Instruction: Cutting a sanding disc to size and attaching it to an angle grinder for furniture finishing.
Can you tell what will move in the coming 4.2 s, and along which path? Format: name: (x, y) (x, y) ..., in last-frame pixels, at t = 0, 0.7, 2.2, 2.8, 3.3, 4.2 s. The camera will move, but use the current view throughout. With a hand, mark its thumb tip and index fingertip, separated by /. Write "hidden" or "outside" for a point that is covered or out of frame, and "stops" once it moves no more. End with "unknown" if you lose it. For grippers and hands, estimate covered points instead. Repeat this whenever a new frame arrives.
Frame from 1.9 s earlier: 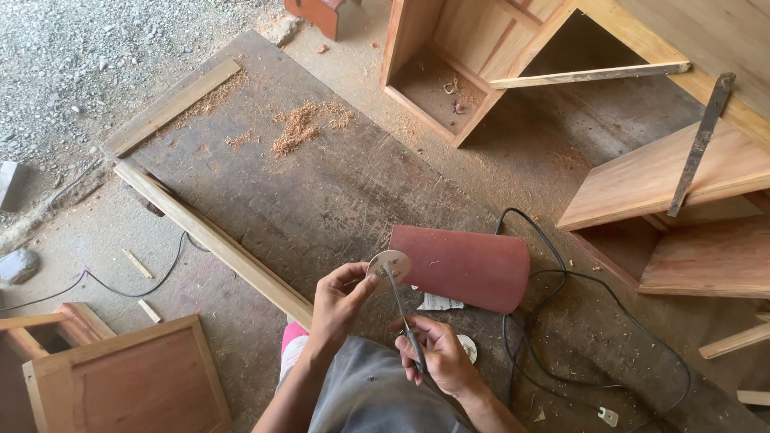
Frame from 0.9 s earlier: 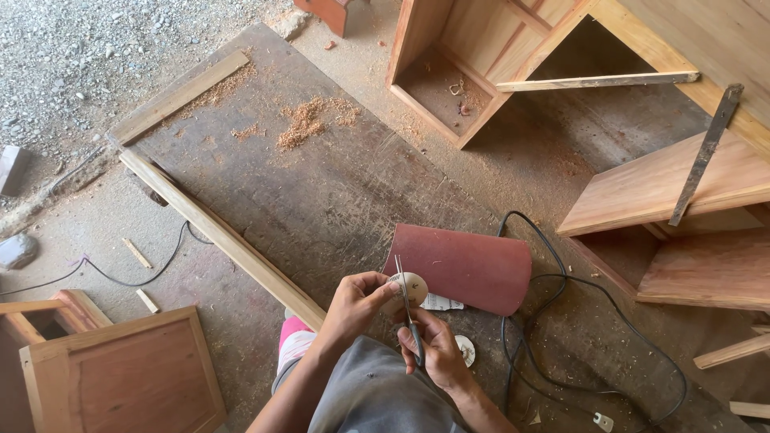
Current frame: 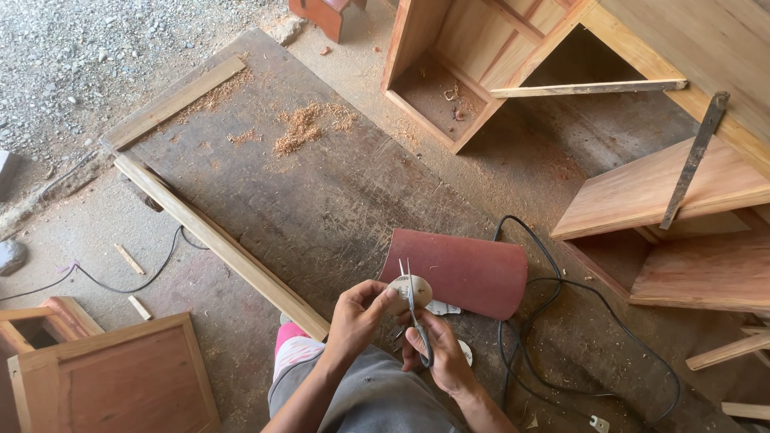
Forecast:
round sanding disc: (411, 292) (409, 298) (404, 299) (381, 270) (389, 284) (376, 261)
metal scissors: (414, 315) (410, 325) (403, 322) (435, 300) (444, 279) (403, 319)
left hand: (392, 292)/(394, 295) (393, 291)/(393, 297) (387, 294)/(384, 303) (361, 281)/(365, 276) (379, 292)/(381, 283) (358, 270)/(365, 261)
right hand: (410, 329)/(398, 322) (402, 337)/(397, 331) (395, 341)/(391, 332) (420, 318)/(418, 299) (422, 307)/(435, 276) (406, 338)/(390, 333)

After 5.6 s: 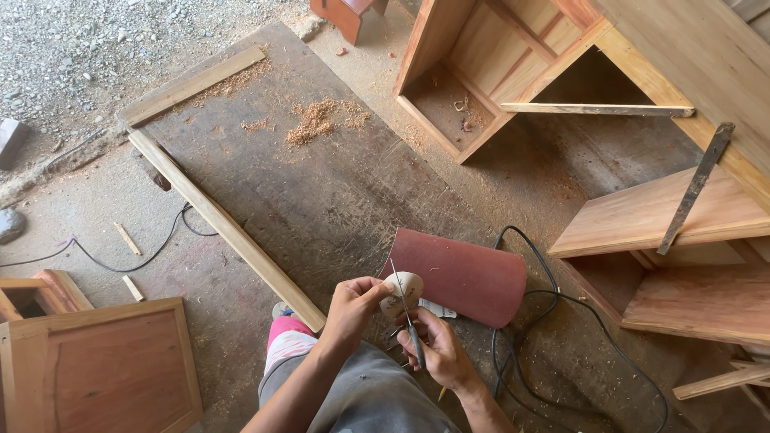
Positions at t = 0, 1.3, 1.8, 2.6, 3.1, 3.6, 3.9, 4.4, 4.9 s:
round sanding disc: (402, 293) (402, 293) (401, 294) (386, 267) (392, 278) (405, 296) (407, 296) (406, 295) (381, 261)
left hand: (388, 284)/(393, 290) (391, 288)/(396, 294) (392, 287)/(397, 294) (375, 276)/(376, 268) (383, 280)/(386, 283) (394, 296)/(398, 302) (396, 296)/(400, 301) (396, 297)/(399, 303) (366, 265)/(366, 259)
right hand: (401, 334)/(397, 326) (404, 330)/(399, 326) (405, 329)/(399, 327) (412, 337)/(399, 338) (402, 339)/(397, 333) (405, 328)/(396, 322) (406, 328)/(397, 323) (405, 328)/(398, 325) (415, 354)/(405, 338)

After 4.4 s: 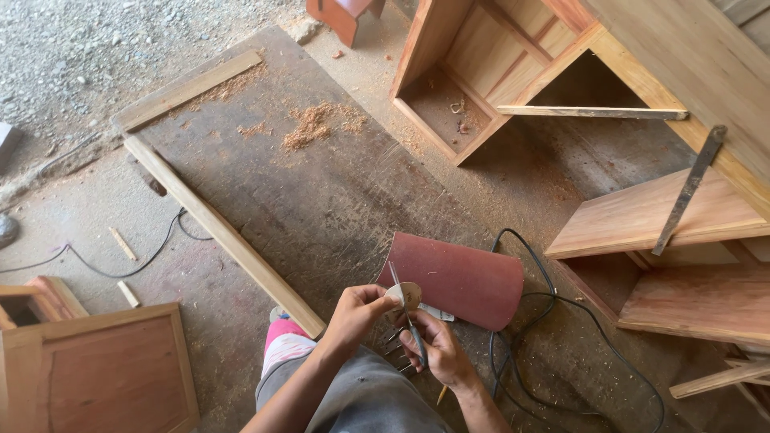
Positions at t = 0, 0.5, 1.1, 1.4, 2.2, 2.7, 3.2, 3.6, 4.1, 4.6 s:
round sanding disc: (403, 297) (378, 263) (382, 252) (388, 259) (366, 240) (373, 240) (358, 247) (344, 247) (345, 254) (345, 240)
metal scissors: (410, 321) (416, 334) (401, 311) (403, 311) (419, 302) (416, 304) (436, 300) (558, 372) (536, 399) hidden
left hand: (394, 299)/(396, 305) (363, 267)/(363, 262) (368, 262)/(369, 251) (370, 259)/(375, 256) (353, 254)/(354, 248) (357, 255)/(362, 249) (343, 267)/(345, 263) (329, 259)/(328, 257) (327, 264)/(327, 257) (323, 265)/(328, 247)
right hand: (403, 330)/(395, 327) (412, 356)/(402, 340) (403, 332)/(392, 324) (400, 325)/(390, 318) (416, 316)/(404, 303) (414, 318)/(399, 306) (422, 309)/(430, 290) (537, 374)/(562, 369) (528, 414)/(526, 414) (521, 334)/(529, 344)

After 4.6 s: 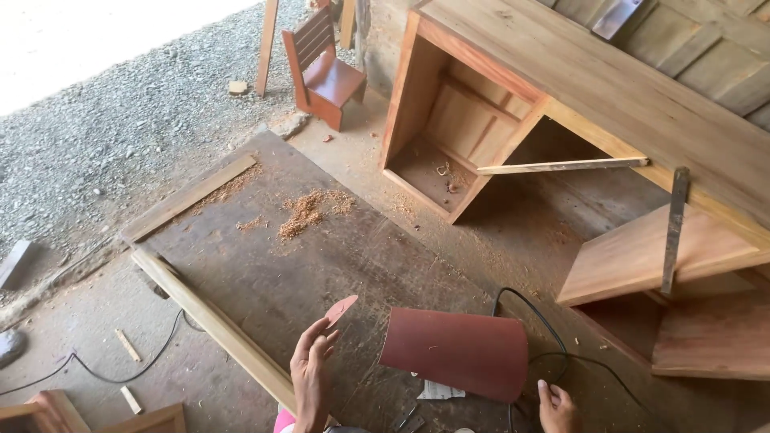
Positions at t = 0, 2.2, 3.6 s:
round sanding disc: (340, 309) (357, 318) (333, 338)
curled red sandpaper sheet: (455, 351) (473, 315) (483, 301)
left hand: (322, 338)/(325, 319) (355, 307)/(349, 300) (319, 340)/(322, 339)
right hand: (541, 380)/(553, 390) (553, 386)/(529, 389) (543, 368)/(538, 358)

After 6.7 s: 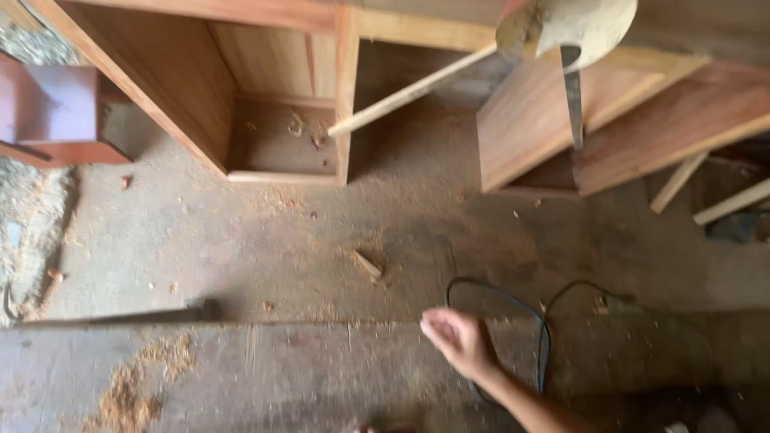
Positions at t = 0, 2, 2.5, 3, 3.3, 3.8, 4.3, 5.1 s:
green angle grinder: outside outside outside outside outside (420, 426) (416, 419) (416, 419)
small round beige backing pad: hidden hidden hidden hidden outside outside (594, 425) (563, 387)
left hand: (381, 417)/(363, 399) outside outside outside outside outside outside outside

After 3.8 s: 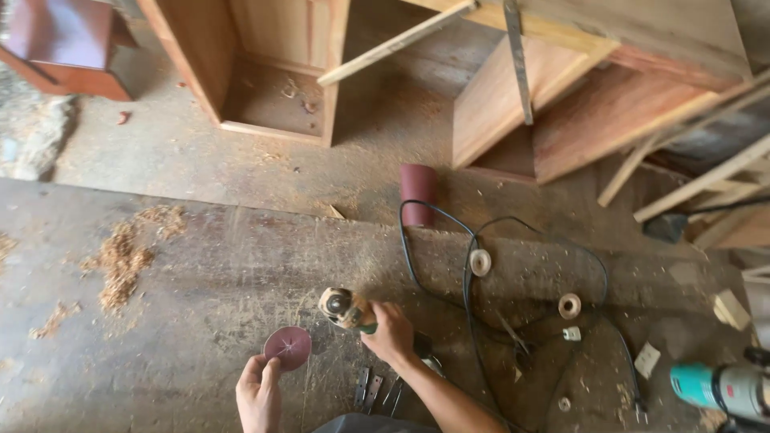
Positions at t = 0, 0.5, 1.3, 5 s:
round sanding disc: (288, 348) (286, 347) (258, 346) hidden
small round beige backing pad: (480, 262) (480, 266) (475, 274) (327, 260)
left hand: (274, 361)/(277, 361) (271, 360)/(275, 360) (245, 362)/(249, 360) unknown
right hand: (366, 333)/(372, 306) (456, 291)/(472, 272) (466, 284)/(484, 259) (343, 345)/(349, 329)

